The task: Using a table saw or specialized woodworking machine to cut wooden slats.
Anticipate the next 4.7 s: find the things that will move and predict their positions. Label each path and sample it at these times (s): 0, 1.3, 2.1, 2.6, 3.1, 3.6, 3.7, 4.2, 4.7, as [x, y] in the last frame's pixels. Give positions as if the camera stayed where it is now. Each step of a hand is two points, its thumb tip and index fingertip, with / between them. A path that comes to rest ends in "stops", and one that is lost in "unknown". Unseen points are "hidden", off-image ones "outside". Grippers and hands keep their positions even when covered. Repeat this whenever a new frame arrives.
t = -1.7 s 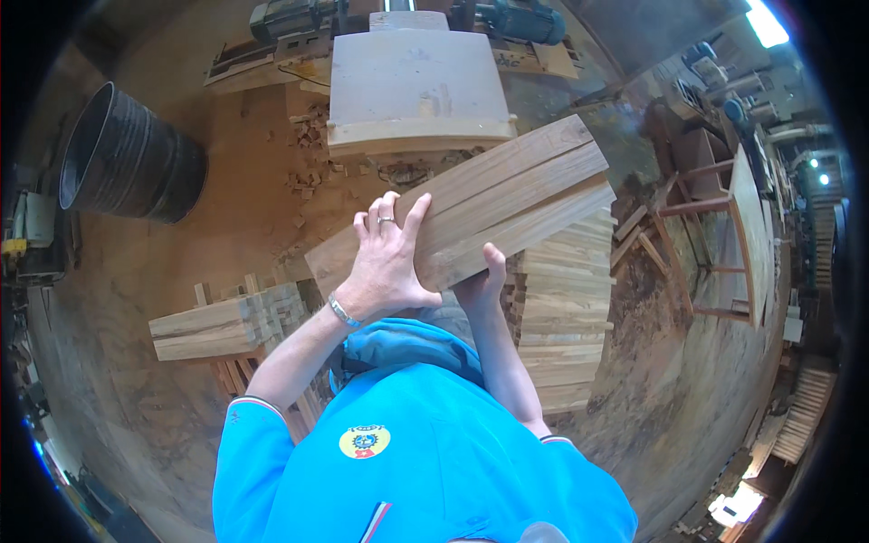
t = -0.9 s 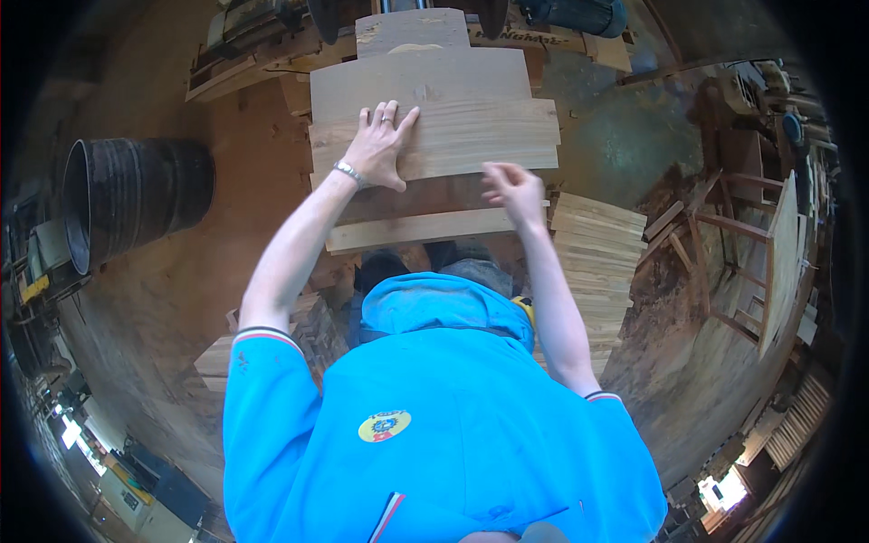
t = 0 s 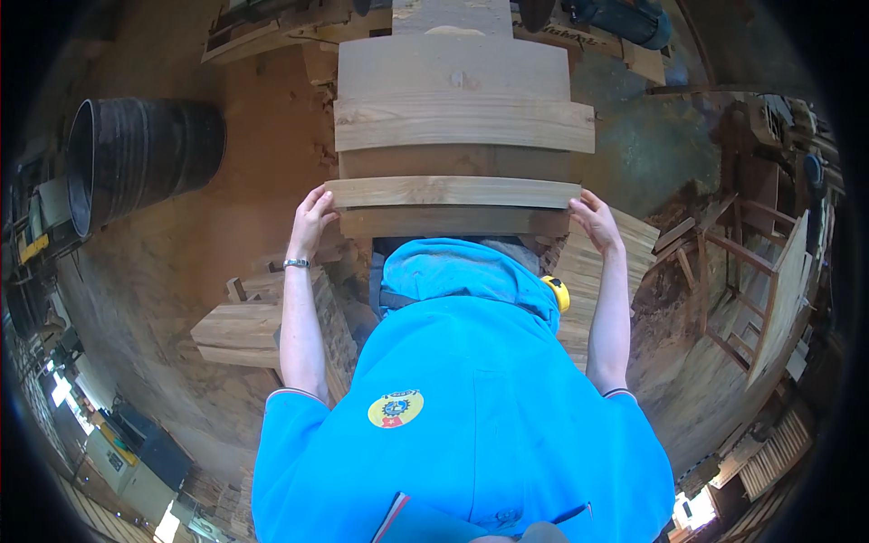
bunch of wooden slats: [460, 143] [454, 154] [450, 169] [448, 156] [455, 152] [453, 42] [448, 25] outside outside
wooden sliding saw carriage: [455, 84] [455, 84] [455, 84] [455, 84] [457, 82] outside outside outside outside
left hand: [323, 189]/[333, 185] [331, 111]/[334, 118] [329, 153]/[317, 145] [469, 137]/[457, 122] [473, 130]/[460, 109] [470, 16]/[458, 7] outside outside outside
right hand: [574, 195]/[570, 189] [578, 115]/[579, 115] [567, 156]/[567, 155] [474, 185]/[497, 154] [439, 190]/[452, 178] [442, 71]/[455, 60] [443, 52]/[455, 42] [450, 9]/outside outside

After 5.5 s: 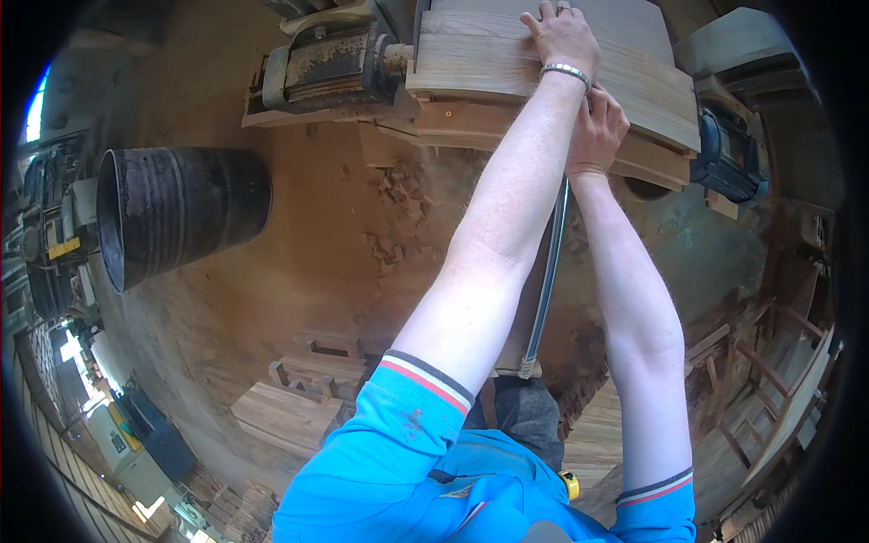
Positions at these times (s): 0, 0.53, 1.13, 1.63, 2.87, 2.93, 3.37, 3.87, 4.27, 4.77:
bunch of wooden slats: [557, 73] [559, 79] [539, 265] [540, 323] [311, 457] [313, 456] [310, 411] [296, 416] [325, 401] [317, 395]
wooden sliding saw carriage: [550, 14] [552, 13] [545, 154] [574, 122] stops
left hand: [579, 27]/[573, 17] [578, 41]/[570, 25] [559, 233]/[551, 218] [486, 410]/[482, 398] [317, 485]/[309, 472] [317, 482]/[310, 469] [305, 434]/[308, 422] [304, 435]/[302, 436] [323, 413]/[321, 417] [298, 491]/[295, 492]
right hand: [555, 109]/[572, 91] [551, 123]/[567, 101] [514, 327]/[534, 308] [560, 354]/[558, 294] [304, 458]/[287, 433] [293, 436]/[280, 410] [287, 410]/[284, 385] [286, 405]/[282, 383] [282, 402]/[277, 380] [281, 397]/[278, 374]

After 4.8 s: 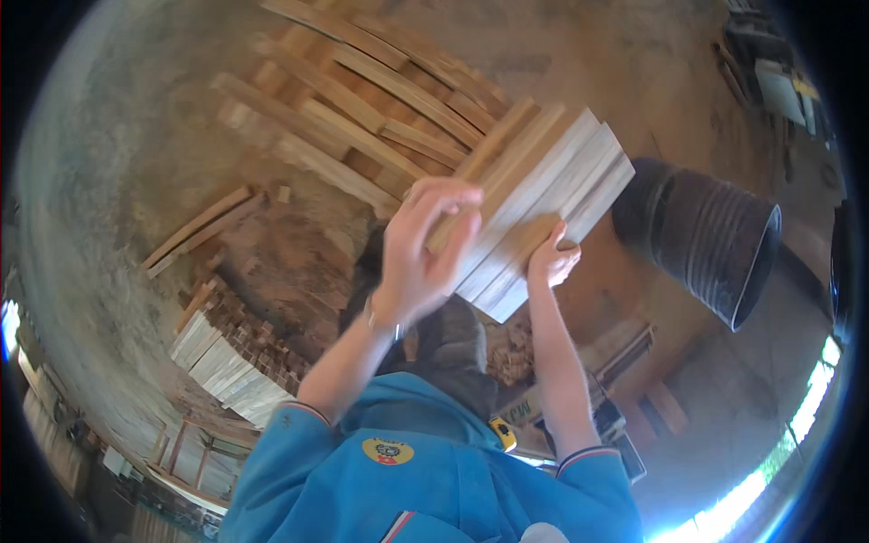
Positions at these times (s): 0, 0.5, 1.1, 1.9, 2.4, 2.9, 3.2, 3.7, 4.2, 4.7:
bunch of wooden slats: hidden [189, 344] [189, 344] [189, 344] [201, 319] [196, 325] [202, 316] [189, 336] [187, 349] [158, 403]
right hand: [562, 221]/[574, 244] [531, 212]/[562, 206] [231, 264]/[220, 246] [178, 285]/[178, 273] unknown

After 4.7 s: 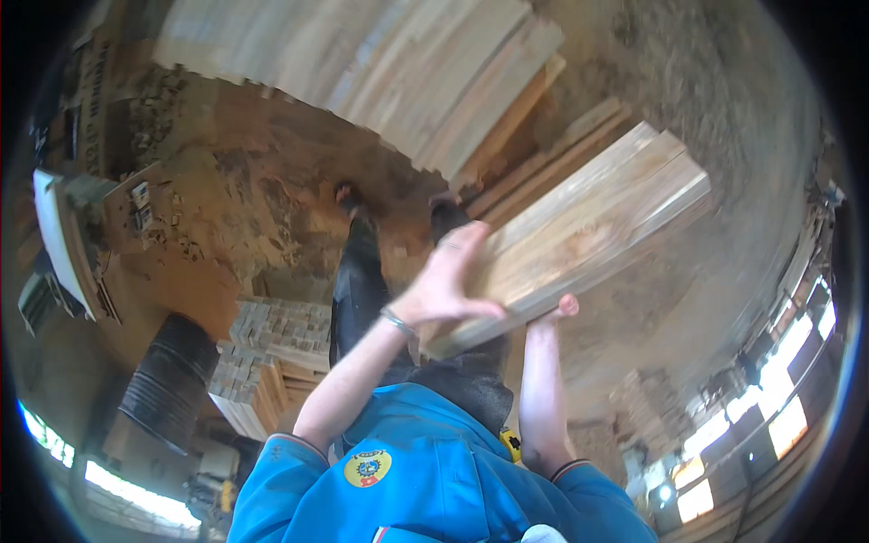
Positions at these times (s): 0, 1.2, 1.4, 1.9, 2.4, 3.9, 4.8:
bunch of wooden slats: [570, 238] hidden [28, 314] [32, 281] [46, 281] stops
left hand: [496, 314]/[481, 227] [59, 321]/[35, 302] [62, 289]/[42, 260] [72, 291]/[64, 305] [104, 315]/[110, 308] [94, 319]/[104, 305] [94, 307]/[102, 299]

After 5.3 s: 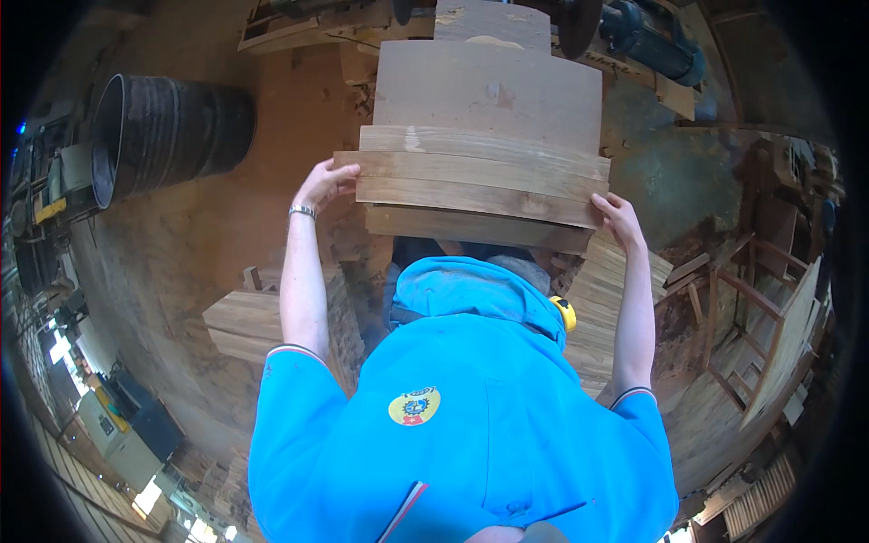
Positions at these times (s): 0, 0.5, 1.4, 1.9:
bunch of wooden slats: [481, 175] [478, 171] [484, 171] [488, 81]
wooden sliding saw carriage: [489, 98] [489, 98] [490, 96] [488, 16]
left hand: [358, 167]/[359, 161] [357, 173]/[361, 169] [505, 159]/[496, 130] [508, 65]/[496, 45]
right hand: [591, 198]/[595, 196] [596, 198]/[592, 198] [461, 206]/[482, 189] [471, 114]/[488, 97]

